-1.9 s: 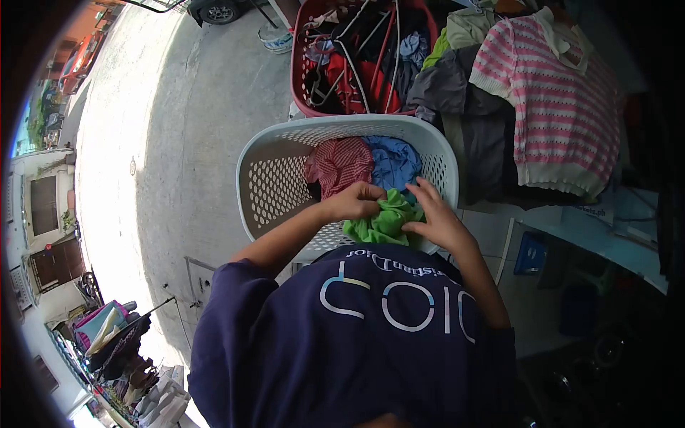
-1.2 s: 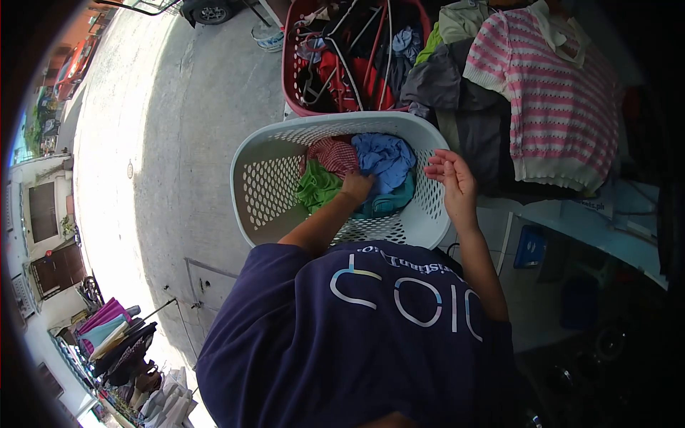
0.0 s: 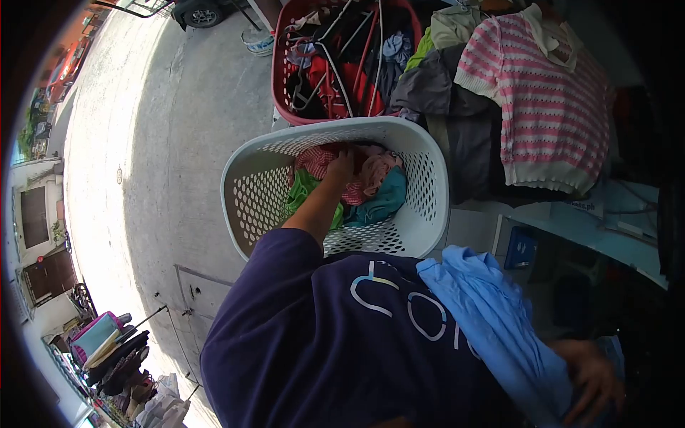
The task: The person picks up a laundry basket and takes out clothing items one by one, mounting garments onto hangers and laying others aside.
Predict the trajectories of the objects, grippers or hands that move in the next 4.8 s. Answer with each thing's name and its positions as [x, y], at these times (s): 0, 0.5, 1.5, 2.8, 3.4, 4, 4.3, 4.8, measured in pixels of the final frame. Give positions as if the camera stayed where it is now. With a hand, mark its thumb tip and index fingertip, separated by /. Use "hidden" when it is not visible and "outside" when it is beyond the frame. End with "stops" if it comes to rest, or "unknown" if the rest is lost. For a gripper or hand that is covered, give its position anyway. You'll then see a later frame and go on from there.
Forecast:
light blue garment: [498, 326] [500, 326] [492, 354] [498, 343] [498, 351] [498, 375] [515, 340] [511, 341]
red T-shirt: hidden [342, 199] [323, 268] [365, 249] [393, 259] [523, 319] [369, 232] [331, 221]
red and white striped garment: [326, 169] [307, 189] [307, 216] stops
left hand: [355, 165]/[351, 157] [326, 218]/[323, 210] [274, 210]/[276, 192] [199, 243]/[206, 208] [351, 261]/[349, 240] [367, 291]/[379, 254] [204, 218]/[202, 193] [182, 155]/[181, 143]
right hand: [610, 381]/[612, 390] [487, 256]/[481, 205] [426, 232]/[419, 213] [552, 222]/[554, 194] [520, 226]/[482, 213] [573, 426]/[597, 389] [612, 236]/[608, 210] [548, 222]/[547, 215]

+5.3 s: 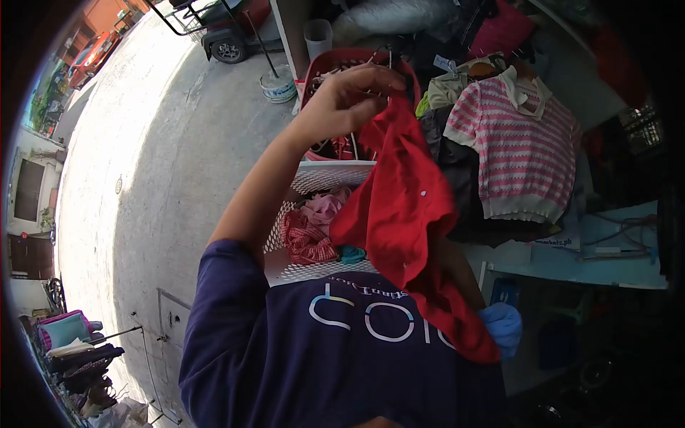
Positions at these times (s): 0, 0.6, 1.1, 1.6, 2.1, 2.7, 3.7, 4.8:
light blue garment: [502, 326] [512, 304] [518, 313] [485, 337] [474, 347] [466, 324] [476, 387] [511, 400]
red T-shirt: [405, 214] [422, 228] [434, 226] [358, 230] [317, 230] [341, 232] [354, 259] [352, 298]
white wire hanger: [346, 110] [348, 95] [324, 56] [307, 134] [244, 140] [279, 244] [263, 219] [387, 266]
left hand: [369, 94]/[385, 84] [344, 112]/[334, 107] [323, 95]/[316, 86] [314, 195]/[311, 183] [254, 184]/[254, 168] [263, 254]/[272, 252] [319, 216]/[316, 206] [122, 272]/[154, 251]
right hand: [422, 228]/[397, 220] [435, 189]/[425, 206] [456, 148]/[452, 155] [393, 168]/[401, 171] [357, 195]/[340, 173] [350, 184]/[342, 151] [402, 232]/[401, 212] [563, 251]/[565, 234]

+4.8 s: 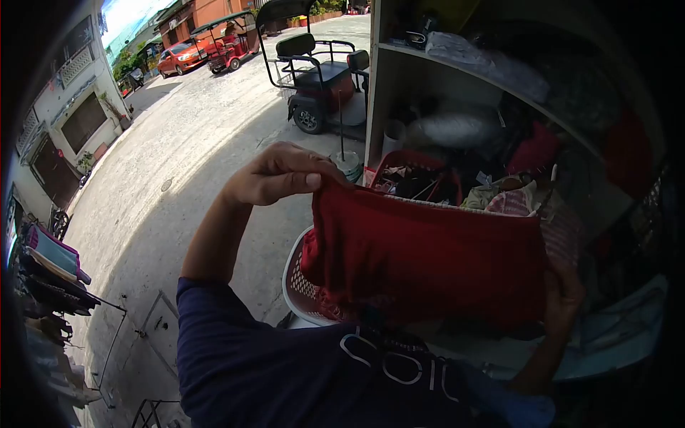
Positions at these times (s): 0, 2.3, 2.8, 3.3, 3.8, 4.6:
light blue garment: [519, 407] hidden hidden [495, 413] [509, 399] [504, 373]
red T-shirt: [428, 257] hidden hidden [538, 225] [511, 260] [522, 247]
white wire hanger: [460, 208] hidden hidden hidden [534, 158] [520, 172]

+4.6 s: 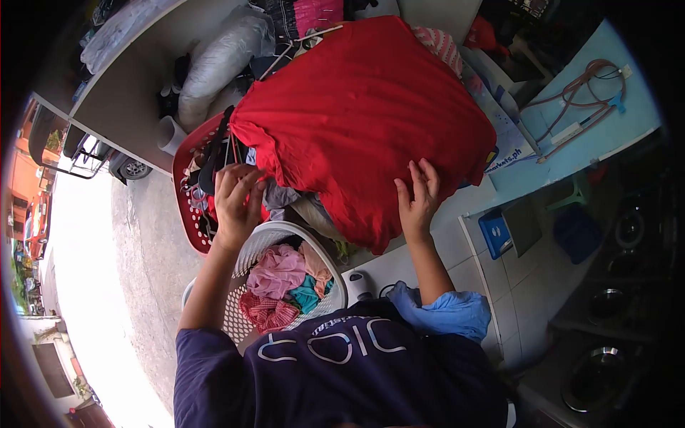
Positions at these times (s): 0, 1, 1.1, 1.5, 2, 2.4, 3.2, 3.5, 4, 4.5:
light blue garment: [449, 312] [449, 330] [449, 341] [455, 356] [418, 364] [421, 369] [391, 409] [412, 386] [425, 382] outside
red T-shirt: [366, 126] [348, 150] stops
pink shirt: [276, 271] [276, 271] [276, 270] [269, 285] [242, 316] [252, 304] [224, 326] [260, 316] [243, 339] [253, 377]
left hand: [260, 180]/[261, 169] [295, 298]/[285, 267] [297, 295]/[291, 270] [273, 301]/[280, 292] [181, 337]/[185, 318] [180, 327]/[176, 316] [172, 359]/[140, 332] [242, 355]/[235, 335] [175, 400]/[160, 329] [240, 374]/[222, 370]
right hand: [400, 179]/[411, 164] [378, 209]/[391, 222] [355, 241]/[372, 247] [318, 305]/[313, 280] [269, 272]/[270, 266] [270, 251]/[269, 248] [250, 310]/[226, 292] [259, 283]/[243, 278] [271, 302]/[268, 292] [257, 407]/[237, 402]

